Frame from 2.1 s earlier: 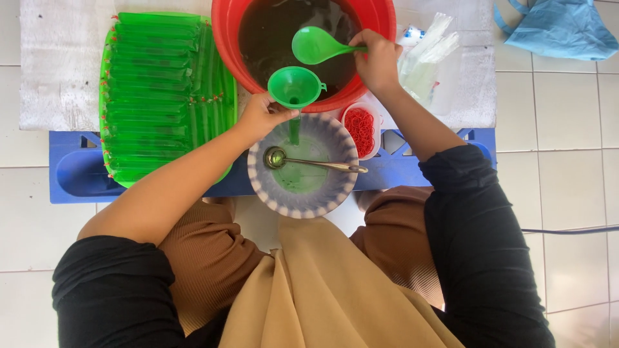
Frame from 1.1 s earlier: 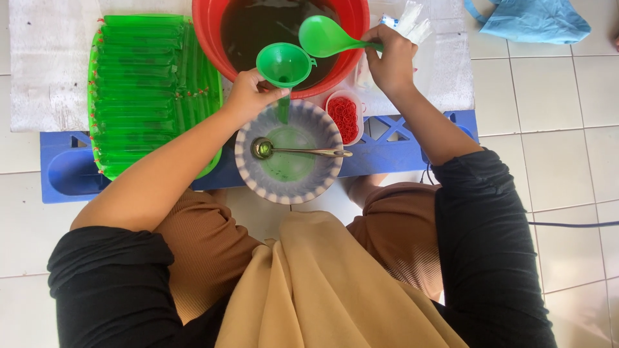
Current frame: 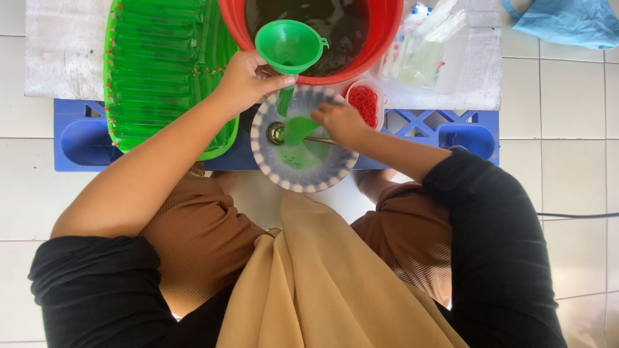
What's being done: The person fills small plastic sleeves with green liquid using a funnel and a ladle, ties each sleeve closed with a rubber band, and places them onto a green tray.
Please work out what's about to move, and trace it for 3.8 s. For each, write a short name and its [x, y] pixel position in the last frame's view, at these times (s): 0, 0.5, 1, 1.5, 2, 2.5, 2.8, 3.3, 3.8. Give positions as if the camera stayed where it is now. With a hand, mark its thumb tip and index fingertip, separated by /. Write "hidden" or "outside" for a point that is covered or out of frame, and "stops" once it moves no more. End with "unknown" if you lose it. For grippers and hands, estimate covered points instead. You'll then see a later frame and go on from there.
green plastic funnel: [288, 47] [277, 45] [328, 50] [309, 114] [313, 123] stops
green plastic ladle: [301, 130] [288, 139] stops
plastic sleeve of green liquid: [285, 99] [281, 97] [287, 99] [297, 102] [329, 101] [338, 93] [331, 96] [324, 97] [324, 80]
red rubber band: hidden hidden hidden hidden hidden hidden [366, 110] [364, 80] [339, 48]
left hand: [295, 82]/[296, 70] [287, 79]/[285, 68] [290, 81]/[290, 81] [299, 81]/[312, 78] [329, 82]/[338, 84] [337, 77]/[342, 78] [334, 78]/[338, 79] [332, 75]/[337, 77] [340, 36]/[343, 37]
right hand: [338, 124]/[319, 117] [323, 89]/[330, 59] [347, 67]/[355, 57] [331, 119]/[321, 115] [378, 106]/[371, 106] [372, 109]/[369, 115] [362, 109]/[362, 109] [364, 80]/[368, 75] [334, 50]/[335, 44]

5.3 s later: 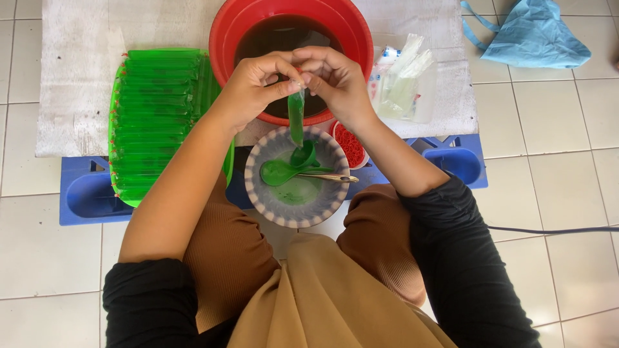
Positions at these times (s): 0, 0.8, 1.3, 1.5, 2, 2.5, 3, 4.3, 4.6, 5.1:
plastic sleeve of green liquid: [296, 116] [298, 86] [269, 138] [328, 33] [357, 35] [332, 40] [348, 121] [299, 90] [315, 130] [316, 157]
red rubber band: hidden [333, 62] [298, 88] [316, 59] [309, 69] [279, 88] [289, 91] [311, 86] [305, 100] [300, 128]
left hand: [300, 85]/[301, 81] [314, 48]/[307, 50] [299, 76]/[296, 78] [311, 41]/[304, 47] [311, 53]/[305, 55] [273, 60]/[267, 60] [286, 69]/[283, 72] [305, 84]/[307, 89] [306, 87]/[306, 92] [295, 116]/[313, 122]
right hand: [301, 75]/[295, 55] [361, 55]/[369, 62] [302, 100]/[297, 95] [328, 83]/[316, 96] [307, 123]/[284, 133] [272, 130]/[275, 146] [290, 120]/[290, 125] [302, 97]/[320, 43] [298, 99]/[310, 53] [298, 128]/[312, 98]

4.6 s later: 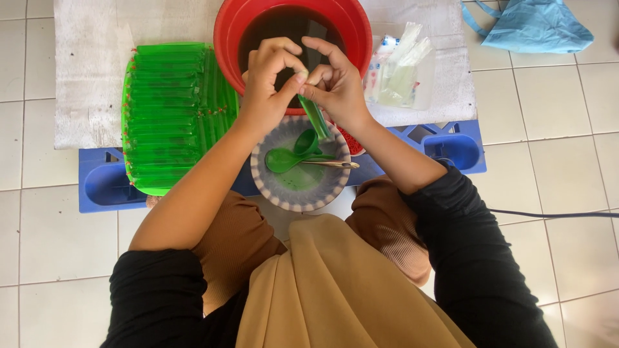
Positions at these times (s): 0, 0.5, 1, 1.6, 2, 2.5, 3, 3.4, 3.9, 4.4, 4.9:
plastic sleeve of green liquid: [313, 114] [314, 140] [314, 158] [305, 134] [308, 123] [288, 129] [280, 141] [285, 147] [291, 148] [280, 167] [278, 176]
red rubber band: [303, 85] [299, 112] [304, 134] [288, 119] [305, 112] [287, 112] [277, 126] [284, 127] hidden hidden hidden
left hand: [303, 72]/[303, 77] [294, 100]/[310, 106] [306, 130]/[304, 136] [280, 109]/[277, 112] [306, 102]/[297, 111] [270, 96]/[288, 92] [279, 120]/[280, 105] [282, 119]/[282, 106] [290, 134]/[290, 134] [292, 163]/[289, 157] [287, 165]/[281, 161]
right hand: [296, 85]/[307, 40] [297, 112]/[309, 83] [301, 142]/[308, 125] [290, 115]/[285, 117] [319, 99]/[310, 100] [298, 105]/[296, 104] [286, 131]/[283, 130] [289, 132]/[284, 132] [288, 137]/[288, 133] [283, 157]/[276, 151] [277, 159]/[276, 158]

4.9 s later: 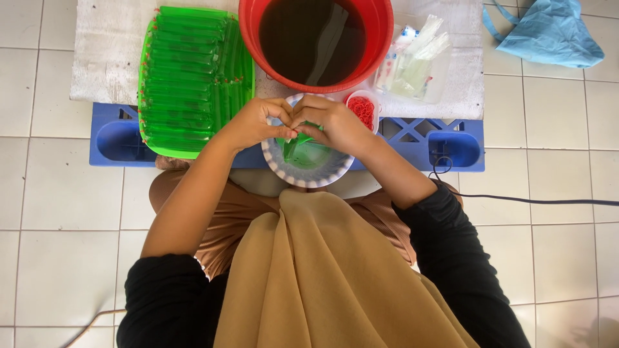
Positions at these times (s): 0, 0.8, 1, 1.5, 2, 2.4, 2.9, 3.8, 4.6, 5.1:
plastic sleeve of green liquid: [290, 146] [320, 135] [323, 133] [312, 145] [296, 125] [282, 124] [231, 143] [180, 25] [177, 4] [199, 9]
red rubber band: hidden hidden hidden hidden hidden hidden [222, 122] [174, 29] [162, 11] hidden
left hand: [300, 137]/[294, 133] [322, 114]/[322, 116] [324, 122]/[324, 125] [313, 124]/[314, 126] [307, 125]/[288, 108] [303, 126]/[287, 105] [223, 122]/[221, 124] [207, 95]/[194, 78] [210, 92]/[195, 75] [225, 93]/[212, 74]
right hand: [292, 128]/[291, 127] [336, 120]/[338, 117] [347, 124]/[347, 109] [312, 113]/[323, 92] [303, 122]/[315, 87] [293, 122]/[292, 102] [250, 169]/[248, 146] [224, 51]/[213, 46] [234, 38]/[214, 28] [274, 111]/[267, 110]

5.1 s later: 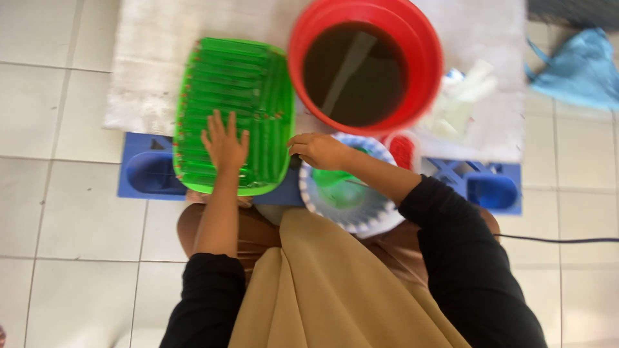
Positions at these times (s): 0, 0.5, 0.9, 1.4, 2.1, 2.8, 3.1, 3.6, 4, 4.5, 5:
green plastic funnel: [349, 168] [349, 168] [349, 168] [349, 168] [349, 168] [348, 158] [362, 156] [387, 152] [386, 150] [377, 156] [366, 170]
clear plastic sleeve: hidden hidden hidden hidden [393, 164] [343, 175] [337, 180] [344, 194] [341, 198] [343, 199] [357, 202]
left hand: [246, 132]/[232, 114] [323, 134]/[326, 109] [386, 127]/[392, 114] [374, 124]/[376, 114] [378, 139]/[372, 105] [333, 178]/[334, 177] [339, 179]/[332, 185] [343, 185]/[347, 198] [338, 183]/[343, 202] [340, 184]/[342, 205] [359, 195]/[362, 192]
right hand: [301, 156]/[293, 155] [445, 128]/[441, 122] [435, 129]/[430, 121] [436, 118]/[437, 118] [399, 168]/[402, 158] [360, 171]/[353, 162] [367, 173]/[372, 163] [400, 171]/[397, 173] [400, 168]/[397, 172] [392, 175]/[393, 178] [380, 183]/[380, 184]

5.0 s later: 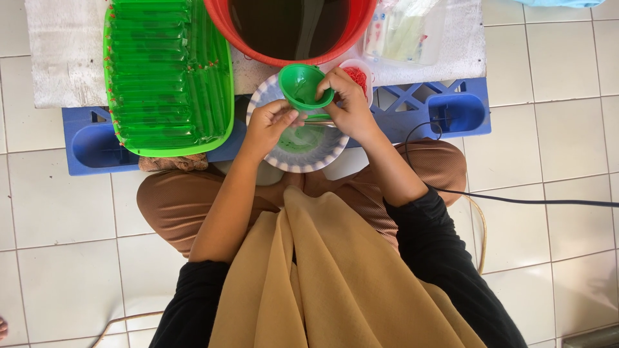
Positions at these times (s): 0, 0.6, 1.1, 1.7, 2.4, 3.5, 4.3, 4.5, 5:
green plastic funnel: [305, 87] [257, 95] [237, 96] [255, 97] [277, 67] [302, 53] [297, 35] [298, 31] [293, 32]
green plastic ladle: [313, 118] [288, 121] [306, 95] [309, 24] [294, 7] [309, 20] [329, 30] [322, 23] [321, 29]
clear plastic sleeve: [299, 120] hidden hidden [270, 121] hidden [297, 91] [289, 80] stops
left hand: [299, 112]/[303, 109] [262, 116]/[260, 109] [248, 114]/[247, 107] [265, 117]/[252, 135] [286, 88]/[282, 83] [302, 72]/[300, 67] [299, 61]/[296, 46] stops
right hand: [319, 98]/[317, 96] [308, 119]/[305, 109] [335, 98]/[331, 92] [345, 27]/[334, 23] [329, 14]/[323, 8] [350, 5]/[342, 3] [355, 28]/[350, 29] [342, 22]/[340, 24] [328, 32]/[323, 29]

